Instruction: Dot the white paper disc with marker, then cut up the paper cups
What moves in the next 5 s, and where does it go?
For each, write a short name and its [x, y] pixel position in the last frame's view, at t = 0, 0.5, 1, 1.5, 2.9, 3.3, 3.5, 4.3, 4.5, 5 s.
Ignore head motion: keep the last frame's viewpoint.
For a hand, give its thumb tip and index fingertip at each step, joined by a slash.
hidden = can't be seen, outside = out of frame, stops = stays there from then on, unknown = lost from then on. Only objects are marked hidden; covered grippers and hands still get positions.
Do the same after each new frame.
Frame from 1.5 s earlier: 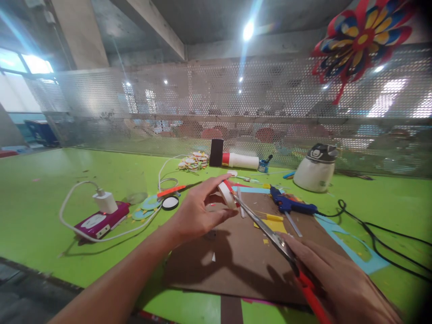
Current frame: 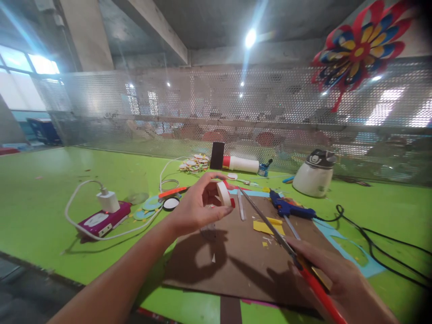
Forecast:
cut-down red and white paper cup: [224, 195] [225, 199] [219, 202] [216, 209] [221, 220] [221, 219] [221, 219] [220, 214] [220, 213] [222, 211]
left hand: [235, 212]/[228, 183] [229, 211]/[237, 184] [215, 185]/[233, 203] [213, 182]/[231, 220] [218, 195]/[235, 225] [217, 194]/[236, 225] [217, 192]/[235, 226] [220, 189]/[237, 225] stops
right hand: [296, 266]/[275, 243] [304, 267]/[284, 242] [296, 266]/[282, 235] [298, 265]/[280, 235] [300, 268]/[276, 242] [298, 268]/[275, 241] [299, 268]/[275, 242] [302, 267]/[276, 239] stops

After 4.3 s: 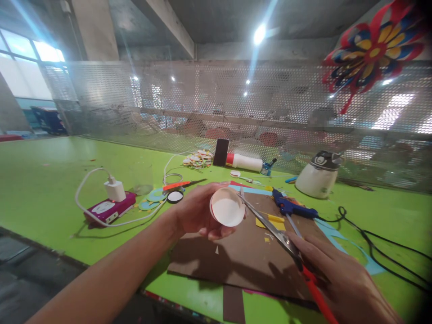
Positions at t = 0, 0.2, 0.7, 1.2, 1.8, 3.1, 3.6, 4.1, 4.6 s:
cut-down red and white paper cup: [227, 207] [228, 206] [229, 204] [229, 200] [226, 176] [231, 187] [232, 191] [233, 195] [232, 194]
large red-handled scissors: [292, 249] [293, 249] [291, 248] [290, 243] [297, 230] [281, 245] [284, 246] stops
left hand: [228, 183]/[244, 219] [227, 182]/[244, 218] [226, 183]/[246, 217] [224, 180]/[245, 203] [233, 194]/[232, 163] [236, 200]/[237, 173] [241, 206]/[238, 180] [243, 208]/[239, 183] [245, 209]/[242, 189]
right hand: [304, 262]/[280, 234] [303, 263]/[282, 237] [300, 258]/[282, 234] [293, 251]/[280, 228] [296, 247]/[288, 224] [295, 258]/[277, 236] [296, 258]/[278, 235] [299, 262]/[278, 237] [297, 263]/[279, 240]

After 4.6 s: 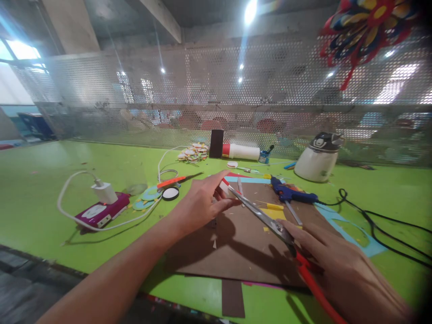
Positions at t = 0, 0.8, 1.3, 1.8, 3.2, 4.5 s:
cut-down red and white paper cup: [226, 187] [227, 187] [227, 187] [227, 188] [225, 192] [221, 204]
large red-handled scissors: [285, 236] [286, 239] [286, 237] [286, 238] [285, 237] [299, 244]
left hand: [240, 201]/[236, 180] [242, 202]/[233, 172] [241, 202]/[233, 172] [241, 202]/[234, 176] [227, 202]/[231, 178] [222, 217]/[237, 193]

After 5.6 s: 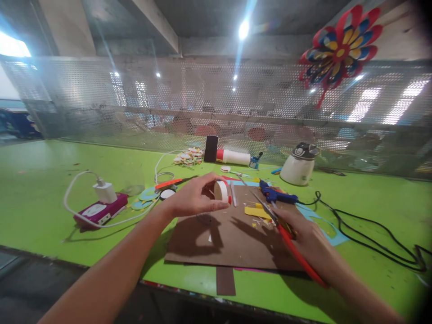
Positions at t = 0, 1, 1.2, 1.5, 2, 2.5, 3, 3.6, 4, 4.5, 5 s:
cut-down red and white paper cup: [223, 193] [219, 184] [220, 183] [220, 186] [220, 190] [221, 192] [221, 191] [222, 189] stops
large red-handled scissors: [277, 222] [267, 225] [266, 225] [266, 225] [267, 229] [268, 229] [270, 229] [272, 230] stops
left hand: [229, 208]/[227, 188] [230, 193]/[221, 178] [229, 194]/[224, 173] [227, 195]/[225, 174] [226, 199]/[226, 179] [229, 201]/[225, 182] [231, 201]/[225, 180] [232, 199]/[226, 175] stops
right hand: [277, 229]/[265, 211] [279, 236]/[262, 216] [278, 237]/[263, 218] [277, 238]/[264, 218] [277, 239]/[262, 222] [278, 237]/[263, 223] [282, 239]/[265, 221] [283, 243]/[267, 221] stops

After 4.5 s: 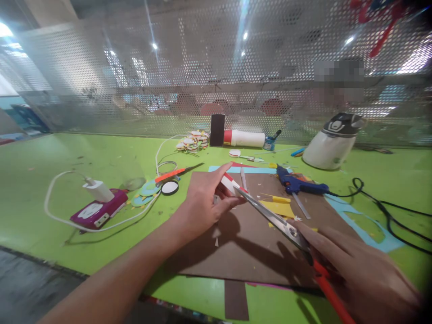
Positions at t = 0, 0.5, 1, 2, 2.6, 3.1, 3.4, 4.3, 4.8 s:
large red-handled scissors: [298, 240] [298, 239] [297, 238] [296, 238] [297, 239] [297, 240] [296, 239] [298, 243] [308, 238]
left hand: [246, 199]/[237, 165] [245, 198]/[236, 166] [243, 197]/[233, 166] [243, 197]/[232, 166] [244, 199]/[232, 167] [242, 198]/[231, 165] [242, 197]/[232, 165] [236, 196]/[234, 164] [230, 194]/[229, 164]
right hand: [311, 257]/[290, 226] [309, 256]/[288, 228] [309, 256]/[286, 226] [308, 253]/[287, 227] [307, 257]/[285, 225] [309, 258]/[284, 227] [305, 255]/[283, 228] [312, 257]/[283, 227] [309, 250]/[292, 234]

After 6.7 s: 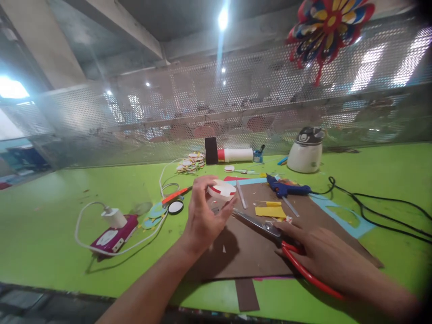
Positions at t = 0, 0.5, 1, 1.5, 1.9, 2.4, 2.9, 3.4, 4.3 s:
cut-down red and white paper cup: [222, 190] [221, 189] [221, 189] [223, 191] [223, 190] [225, 189] [229, 192] [230, 193] [235, 200]
left hand: [233, 200]/[217, 183] [232, 199]/[216, 180] [231, 198]/[216, 179] [234, 197]/[217, 184] [233, 198]/[218, 183] [232, 203]/[223, 173] [233, 206]/[220, 174] [237, 210]/[226, 181] [245, 216]/[231, 190]

